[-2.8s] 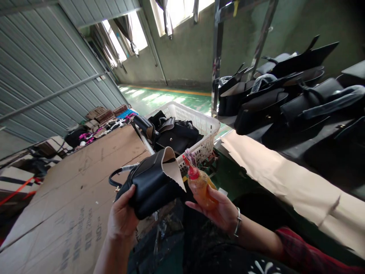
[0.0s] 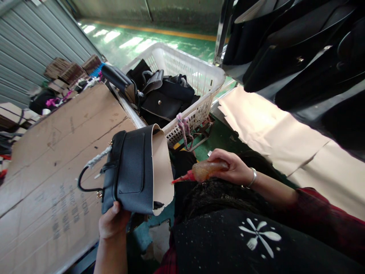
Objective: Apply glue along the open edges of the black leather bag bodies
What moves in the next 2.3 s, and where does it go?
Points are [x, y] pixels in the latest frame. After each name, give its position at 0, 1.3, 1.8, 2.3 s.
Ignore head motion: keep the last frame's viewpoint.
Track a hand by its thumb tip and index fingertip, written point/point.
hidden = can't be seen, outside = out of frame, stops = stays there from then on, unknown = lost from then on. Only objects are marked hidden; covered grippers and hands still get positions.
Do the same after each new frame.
black leather handbag body with handle: [136, 171] [138, 172] [132, 181] [130, 189]
glue bottle with red nozzle: [204, 171] [209, 185] [183, 170] [176, 174]
left hand: [117, 199]/[117, 185] [123, 202]/[120, 183] [137, 204]/[144, 190] unknown
right hand: [209, 175]/[210, 164] [217, 185]/[203, 175] [190, 170]/[177, 160] [180, 170]/[169, 168]

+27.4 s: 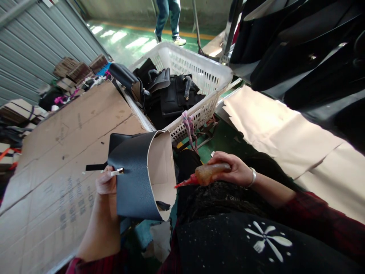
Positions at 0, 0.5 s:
glue bottle with red nozzle: [208, 174] [208, 183]
right hand: [211, 179]/[208, 168] [212, 188]/[209, 173]

